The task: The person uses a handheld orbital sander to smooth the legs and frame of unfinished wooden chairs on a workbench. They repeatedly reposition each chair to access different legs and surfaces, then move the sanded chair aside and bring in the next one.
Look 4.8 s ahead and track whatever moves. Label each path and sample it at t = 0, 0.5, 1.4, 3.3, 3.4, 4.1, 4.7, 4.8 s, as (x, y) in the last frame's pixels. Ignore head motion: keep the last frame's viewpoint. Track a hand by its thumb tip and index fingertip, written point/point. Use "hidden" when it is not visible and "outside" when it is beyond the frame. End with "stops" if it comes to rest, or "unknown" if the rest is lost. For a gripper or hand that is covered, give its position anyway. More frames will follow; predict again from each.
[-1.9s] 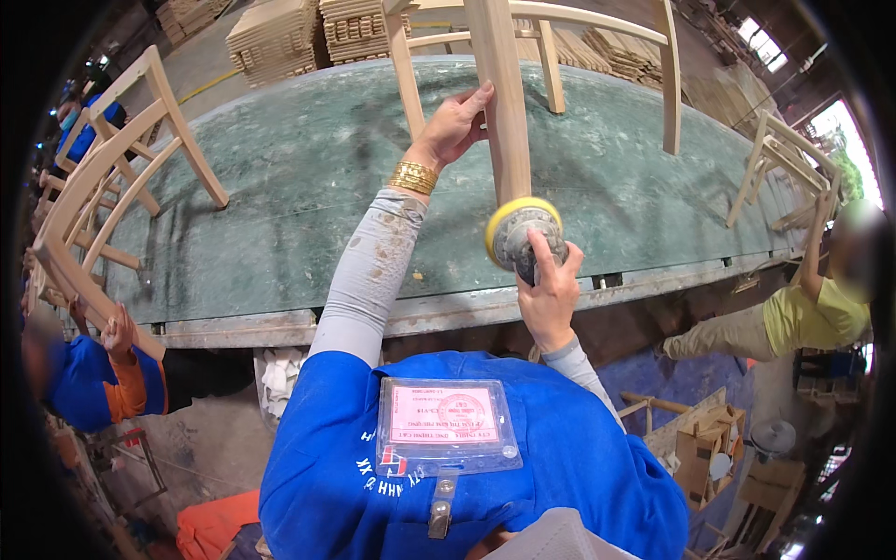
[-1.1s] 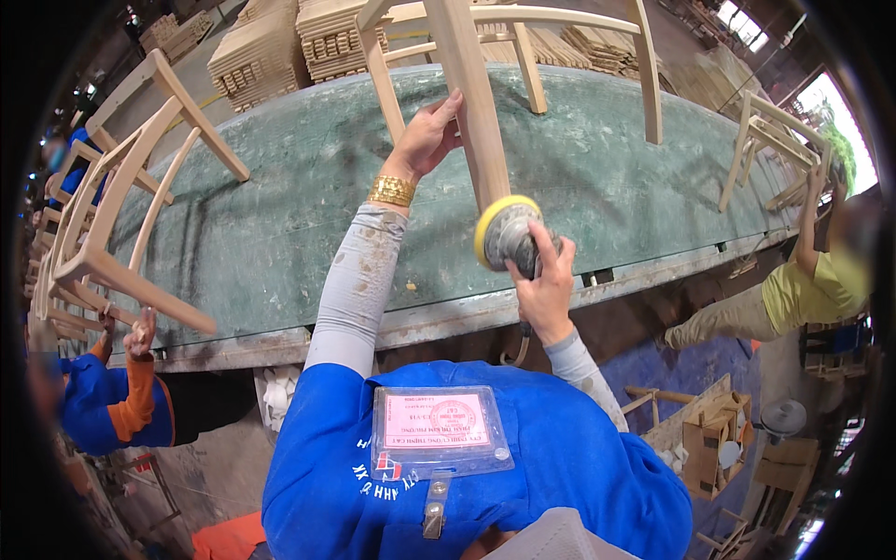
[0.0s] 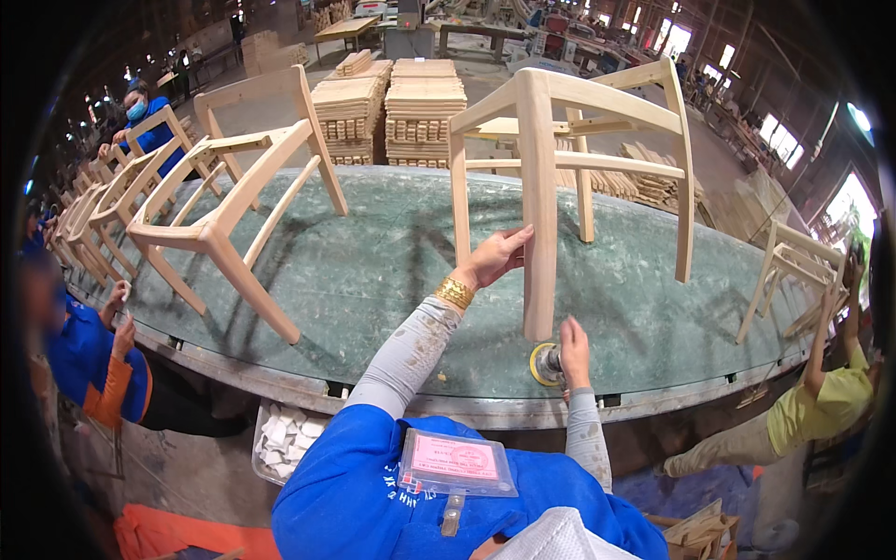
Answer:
orbital sander with yellow pad: (547, 364) (552, 363) (552, 363) (685, 299) (685, 297) (687, 307) (690, 299) (692, 302)
unfinished wooden chair frame: (563, 154) (575, 172) (580, 157) (567, 165) (567, 163) (572, 164) stops
left hand: (524, 227)/(538, 232) (466, 229)/(443, 218) (486, 236)/(467, 223) (468, 226)/(458, 224) (468, 227)/(458, 225) (478, 229)/(469, 227) stops
right hand: (546, 334)/(563, 315) (573, 343)/(587, 337) (678, 290)/(660, 303) (677, 319)/(704, 293) (677, 315)/(705, 289) (683, 324)/(706, 297) (686, 315)/(710, 286) (686, 318)/(710, 291)

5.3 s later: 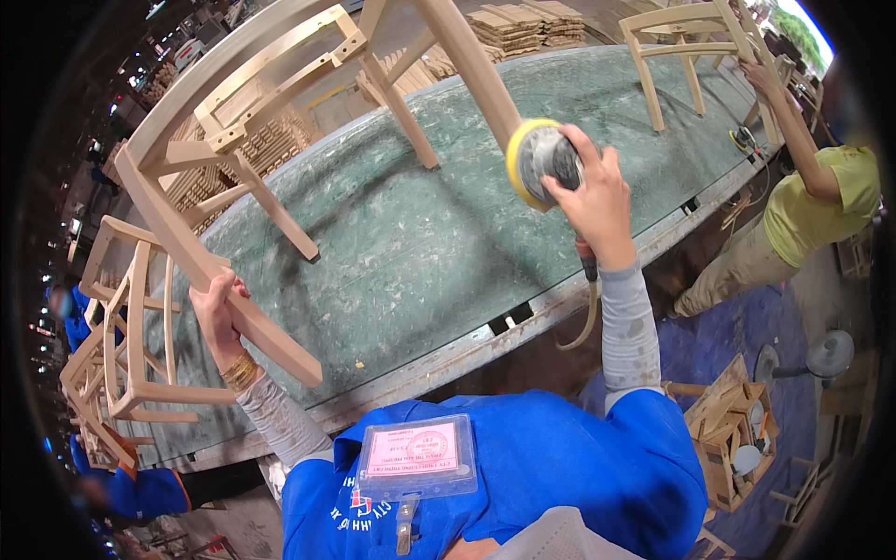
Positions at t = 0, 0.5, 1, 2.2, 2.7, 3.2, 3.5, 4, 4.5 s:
orbital sander with yellow pad: (543, 164) (554, 182) (516, 91) (547, 165) (547, 179) (543, 160) (532, 153) (549, 176) (549, 149)
right hand: (552, 184)/(566, 130) (559, 201)/(573, 150) (526, 117)/(532, 63) (555, 188)/(558, 138) (554, 202)/(554, 149) (552, 184)/(563, 130) (542, 181)/(558, 128) (556, 192)/(576, 142) (555, 172)/(576, 122)

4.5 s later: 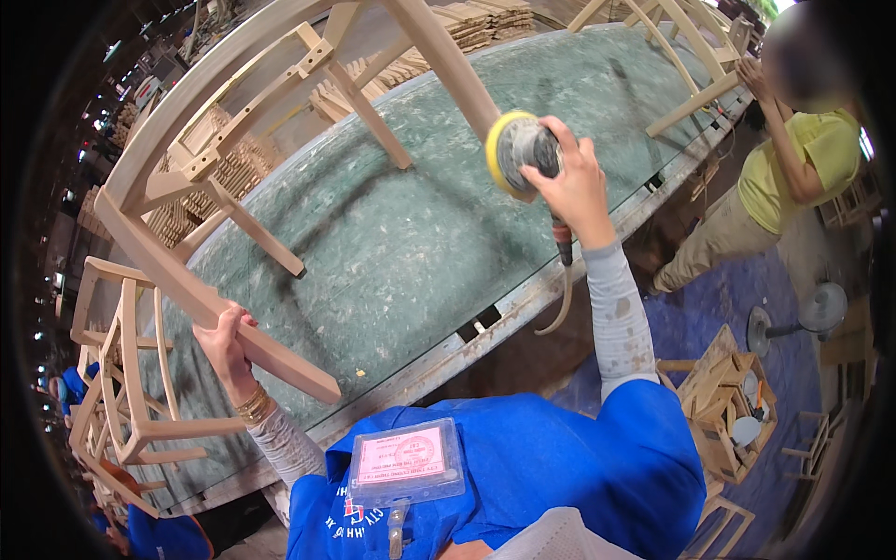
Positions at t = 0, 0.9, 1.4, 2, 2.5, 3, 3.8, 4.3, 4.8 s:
orbital sander with yellow pad: (524, 153) (564, 241) (551, 212) (540, 305) (434, 316) (313, 389) (151, 274) (120, 224) (246, 344)
unfinished wooden chair frame: (263, 129) (281, 127) (280, 132) (227, 185) (220, 165) (236, 153) (242, 143) (244, 135) (243, 146)
left hand: (231, 306)/(228, 301) (223, 299)/(223, 296) (227, 301)/(227, 298) (222, 287)/(232, 290) (201, 258)/(225, 238) (199, 228)/(219, 207) (222, 266)/(243, 230) (232, 264)/(252, 229) (200, 228)/(241, 215)
right hand: (530, 170)/(546, 121) (564, 259)/(587, 217) (551, 236)/(570, 197) (545, 318)/(561, 279) (457, 328)/(465, 282) (341, 400)/(321, 371) (176, 266)/(139, 209) (142, 201)/(109, 150) (279, 356)/(238, 319)

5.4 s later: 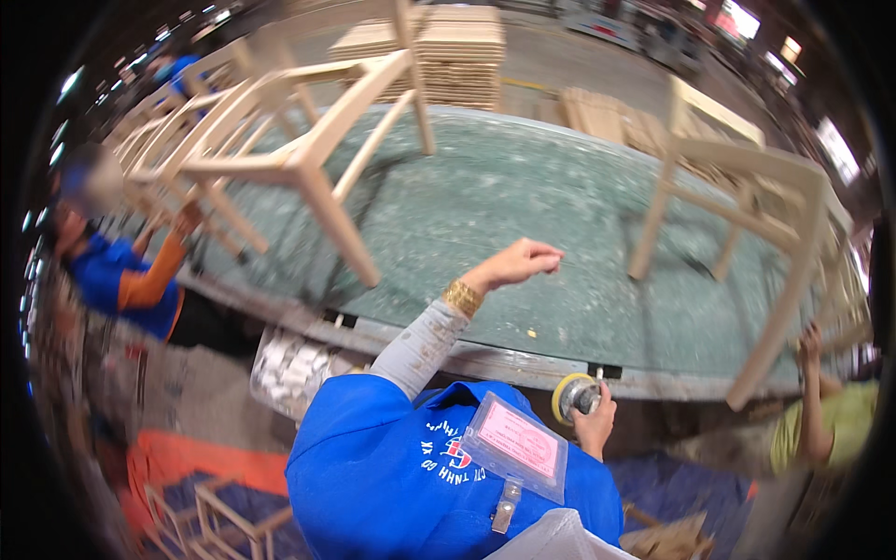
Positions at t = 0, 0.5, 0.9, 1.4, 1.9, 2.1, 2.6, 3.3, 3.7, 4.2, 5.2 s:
orbital sander with yellow pad: (575, 399) (571, 295) (583, 298) (583, 298) (583, 298) (583, 298) (577, 297) (557, 334) (660, 328) (603, 355) (438, 306)
unfinished wooden chair frame: (301, 133) (301, 133) (298, 125) (349, 140) (484, 90) (497, 80) (470, 76) (478, 90) (474, 82) (473, 94) (420, 105)
left hand: (556, 261)/(561, 256) (331, 308)/(325, 296) (361, 233)/(338, 225) (316, 290)/(317, 282) (296, 128)/(318, 159) (310, 96)/(329, 128) (315, 89)/(333, 118) (293, 104)/(322, 125) (290, 108)/(322, 129) (297, 108)/(325, 127) (337, 117)/(378, 125)
right hand: (574, 411)/(603, 381) (567, 286)/(586, 258) (400, 111)/(394, 125) (428, 169)/(422, 174) (505, 174)/(507, 150) (543, 329)/(537, 317) (577, 304)/(589, 270) (557, 352)/(585, 312) (643, 350)/(686, 326) (600, 367)/(627, 337) (449, 325)/(469, 285)

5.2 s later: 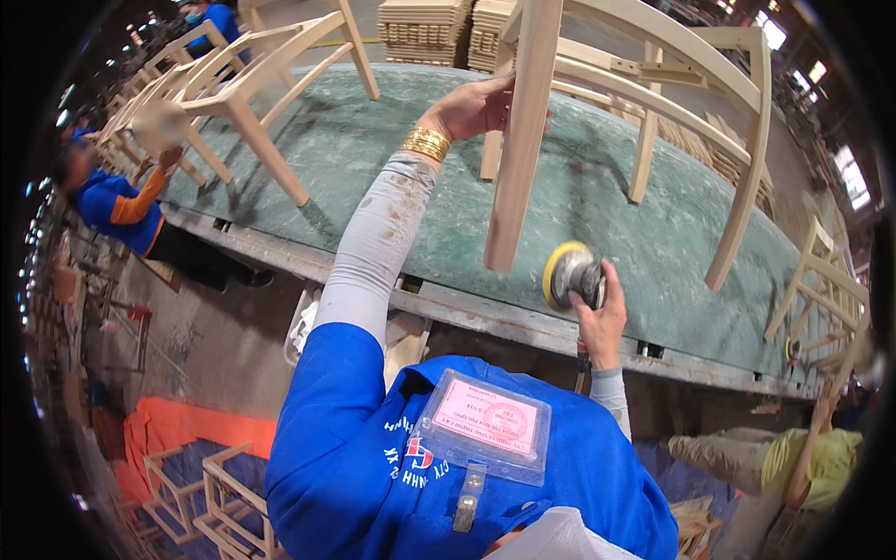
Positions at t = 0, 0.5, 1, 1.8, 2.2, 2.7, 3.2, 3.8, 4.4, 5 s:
orbital sander with yellow pad: (574, 277) (519, 208) (526, 213) (527, 283) (532, 228) (529, 251) (546, 210) (533, 245) (589, 178) (587, 41)
left hand: (510, 71)/(543, 92) (520, 75)/(548, 92) (525, 79)/(551, 102) (527, 67)/(551, 80) (529, 64)/(556, 78) (535, 64)/(558, 75) (536, 57)/(557, 70) (544, 63)/(566, 78) (542, 77)/(571, 90) (545, 137)/(579, 152)
right hand: (573, 297)/(604, 261) (525, 251)/(528, 197) (529, 245)/(552, 192) (530, 320)/(549, 275) (534, 269)/(543, 218) (531, 296)/(530, 247) (545, 247)/(573, 194) (536, 284)/(547, 219) (588, 219)/(626, 149) (591, 65)/(615, 4)

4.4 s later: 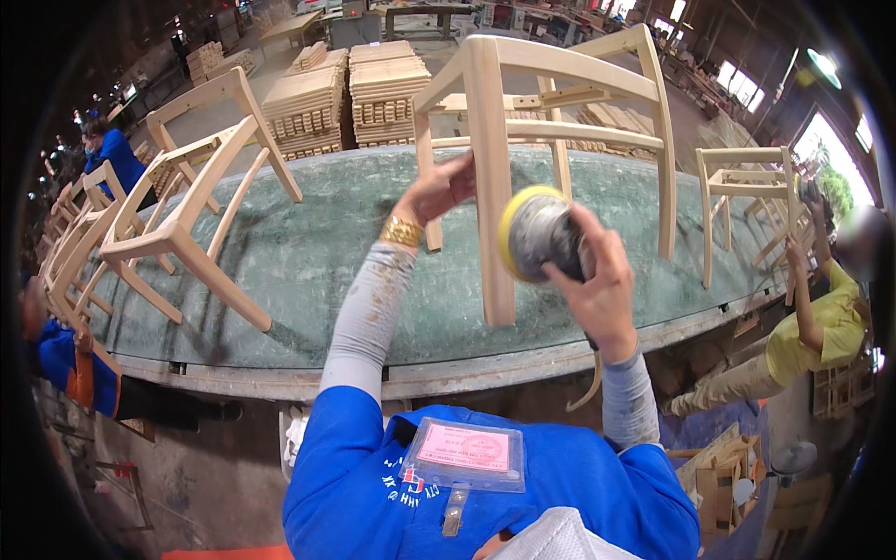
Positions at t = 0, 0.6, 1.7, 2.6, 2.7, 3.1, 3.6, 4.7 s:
orbital sander with yellow pad: (542, 235) (510, 115) (562, 293) (562, 293) (562, 293) (571, 292) (549, 288) (705, 230)
unfinished wooden chair frame: (539, 133) (538, 136) (564, 171) (610, 150) (612, 144) (583, 129) (602, 115) (585, 132)
left hand: (468, 152)/(494, 154) (488, 208)/(518, 209) (495, 294)/(500, 285) (481, 211)/(465, 198) (498, 222)/(473, 207) (508, 208)/(479, 196) (511, 176)/(491, 174) (504, 214)/(482, 203)
right hand: (552, 270)/(571, 208) (520, 138)/(534, 78) (530, 304)/(539, 275) (718, 224)/(694, 227) (715, 201)/(694, 206) (573, 269)/(583, 244) (546, 290)/(551, 261) (705, 250)/(724, 219)

